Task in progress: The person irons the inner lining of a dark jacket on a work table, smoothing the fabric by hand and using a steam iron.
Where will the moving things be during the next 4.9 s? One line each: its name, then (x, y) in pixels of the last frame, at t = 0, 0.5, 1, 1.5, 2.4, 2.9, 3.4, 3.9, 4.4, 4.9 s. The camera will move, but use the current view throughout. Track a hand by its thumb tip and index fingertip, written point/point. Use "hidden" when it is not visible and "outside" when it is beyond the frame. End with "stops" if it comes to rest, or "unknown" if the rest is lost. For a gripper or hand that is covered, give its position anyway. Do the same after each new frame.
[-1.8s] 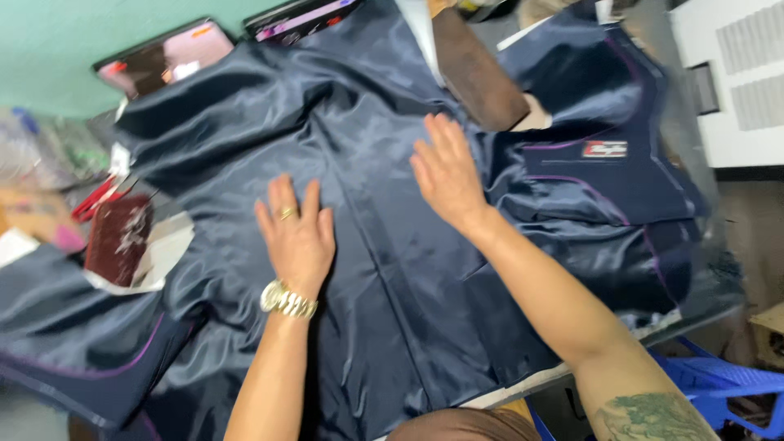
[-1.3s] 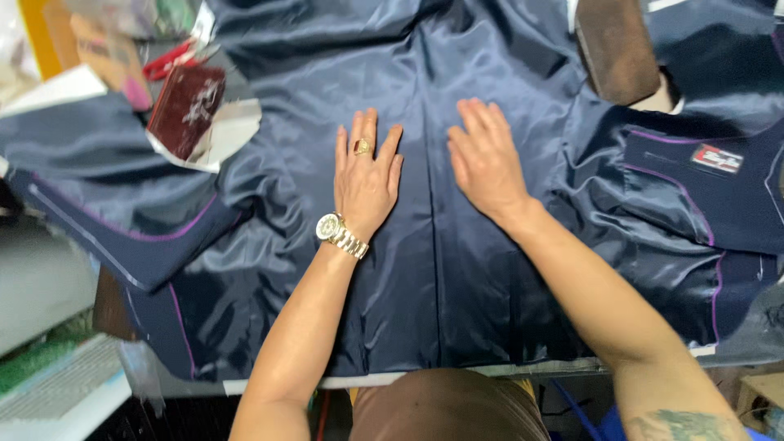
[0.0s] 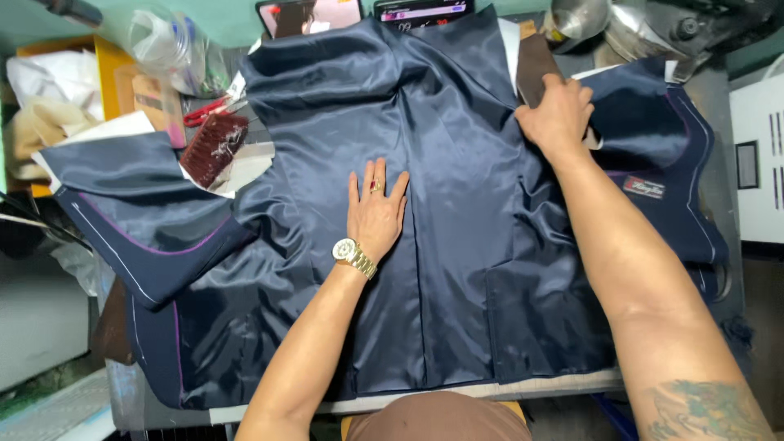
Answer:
brown wooden tailor's block: (541, 76) (574, 73) (586, 67) (474, 274) stops
left hand: (402, 197)/(406, 174) (401, 180)/(405, 156) (393, 156)/(401, 131) (385, 184)/(389, 166) (385, 182)/(387, 164) (389, 149)/(391, 130) (389, 173)/(389, 150) (324, 171)/(314, 146) (297, 171)/(299, 155) (347, 225)/(349, 207)
right hand: (523, 109)/(544, 81) (553, 112)/(580, 86) (557, 84)/(592, 75) (475, 249)/(489, 244) (471, 189)/(464, 180) (436, 135)/(437, 127) (442, 148)/(447, 127) (471, 182)/(477, 165) (477, 187)/(480, 175) (454, 262)/(457, 242)

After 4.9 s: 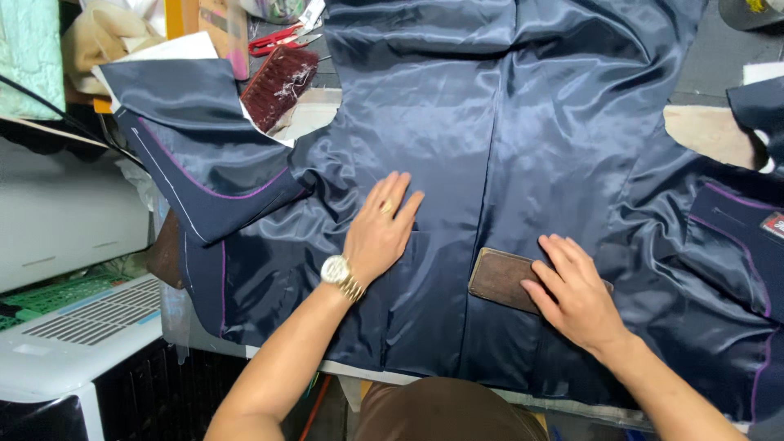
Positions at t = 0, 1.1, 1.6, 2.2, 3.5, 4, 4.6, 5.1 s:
navy jacket with satin lining: (486, 178) (486, 178) (486, 178) (486, 178) (486, 178) (470, 200) (481, 219) (481, 219)
brown wooden tailor's block: (529, 284) (541, 280) (520, 196) hidden hidden (494, 109) stops
left hand: (411, 209)/(417, 190) (515, 311)/(540, 288) (491, 216)/(516, 195) (447, 312)/(461, 296) (510, 392)/(518, 391) (520, 356)/(532, 343) (476, 384)/(483, 370) (493, 410)/(493, 393)
right hand: (524, 276)/(533, 255) (524, 313)/(517, 310) (471, 361)/(474, 347) (485, 411)/(477, 398) (581, 425)/(578, 414) (721, 333)/(726, 322) (513, 418)/(506, 406) (507, 436)/(504, 427)

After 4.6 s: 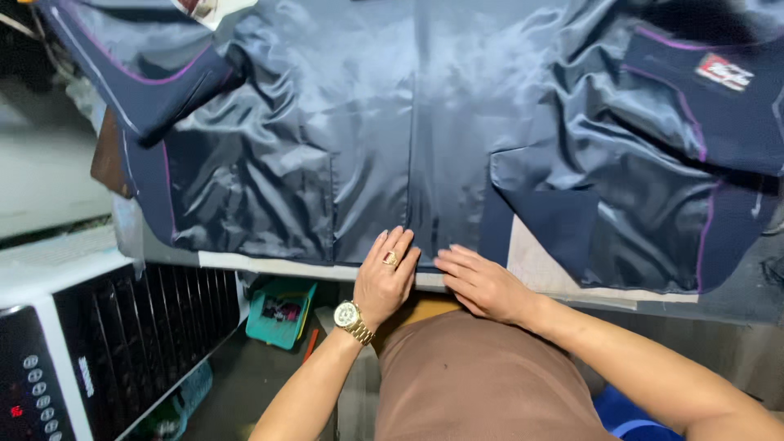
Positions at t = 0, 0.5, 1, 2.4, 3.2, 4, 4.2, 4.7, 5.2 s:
dark brown wooden tailor's block: (108, 153) (108, 153) (108, 153) (108, 153) (71, 190) (503, 278) (521, 269) (549, 271) (561, 275)
left hand: (415, 260)/(420, 243) (427, 275)/(427, 260) (406, 263)/(429, 254) (127, 171)/(148, 152) (97, 226)/(40, 195) (392, 287)/(410, 270) (396, 275)/(410, 255) (375, 266)/(387, 251) (418, 279)/(424, 274)
right hand: (450, 286)/(443, 276) (442, 301)/(438, 292) (322, 361)/(321, 351) outside (398, 321)/(401, 305) (480, 305)/(511, 278) (512, 296)/(536, 261) (556, 291)/(552, 245) (477, 299)/(473, 297)

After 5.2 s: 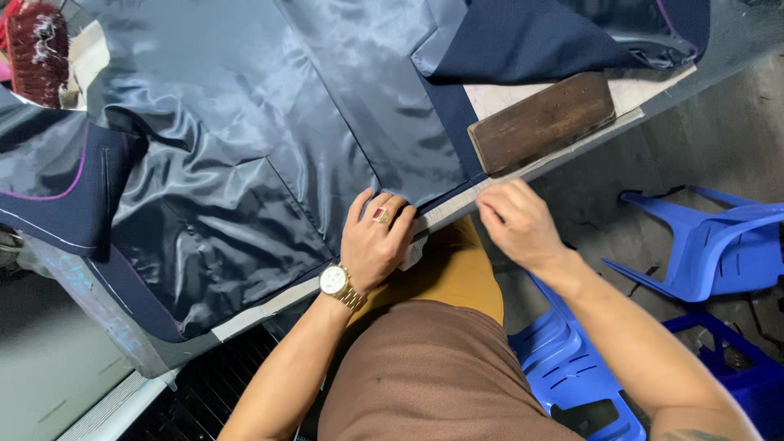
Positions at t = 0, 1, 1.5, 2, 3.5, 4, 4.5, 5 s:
left hand: (411, 216)/(412, 208) (397, 220)/(395, 213) (407, 208)/(404, 202) (409, 208)/(407, 204) (396, 216)/(403, 208) (393, 219)/(401, 210) (400, 217)/(396, 209) (391, 215)/(402, 203)
right hand: (479, 201)/(475, 202) (441, 216)/(440, 216) (441, 212)/(448, 217) (423, 189)/(447, 194) (433, 206)/(432, 201) (433, 210)/(432, 205) (414, 234)/(410, 223) (434, 158)/(439, 163)

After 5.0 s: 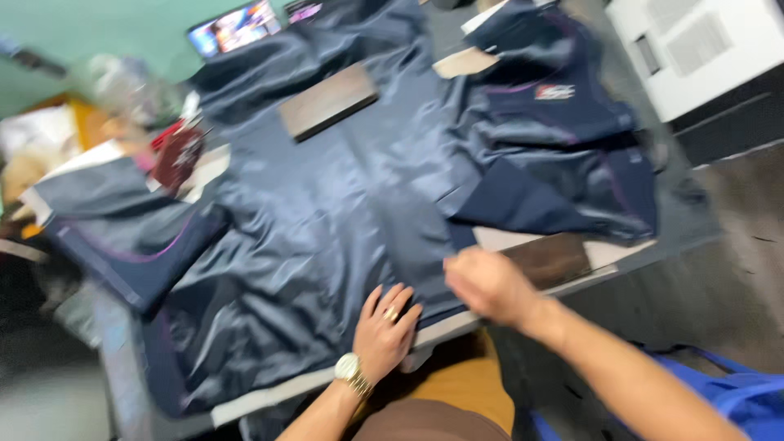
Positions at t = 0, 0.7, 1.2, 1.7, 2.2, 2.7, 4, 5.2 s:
steam iron with teal hose: hidden outside (567, 95) (622, 254) (496, 357) (482, 389) (456, 363) (477, 398)
left hand: (408, 317)/(419, 308) (407, 316)/(411, 304) (404, 309)/(409, 297) (411, 324)/(415, 313) (405, 326)/(411, 316) (401, 327)/(408, 310) (376, 340)/(387, 328) (379, 335)/(384, 330)
right hand: (449, 276)/(453, 281) outside unknown

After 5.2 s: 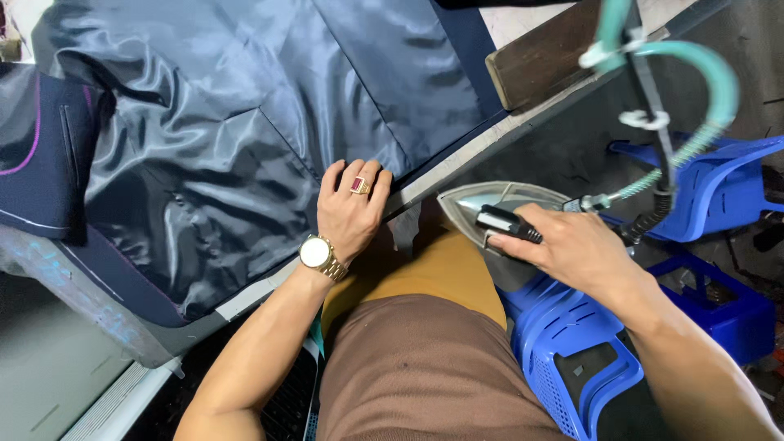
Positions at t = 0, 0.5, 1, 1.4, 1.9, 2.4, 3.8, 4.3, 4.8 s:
steam iron with teal hose: (514, 220) (523, 212) (520, 213) (486, 190) (483, 212) (472, 226) (493, 235) (435, 231) (437, 264)
left hand: (382, 179)/(387, 171) (377, 185)/(384, 178) (374, 163)/(393, 148) (368, 162)/(390, 146) (373, 171)/(387, 146) (357, 202)/(360, 166) (373, 181)/(388, 159) (389, 157)/(400, 142) (400, 157)/(416, 140)
right hand: (519, 245)/(507, 226) (516, 241)/(529, 209) (515, 240)/(513, 213) (474, 208)/(490, 194) (454, 236)/(485, 217) (437, 248)/(473, 227) (466, 273)/(502, 253) (415, 250)/(436, 238) (411, 283)/(453, 274)

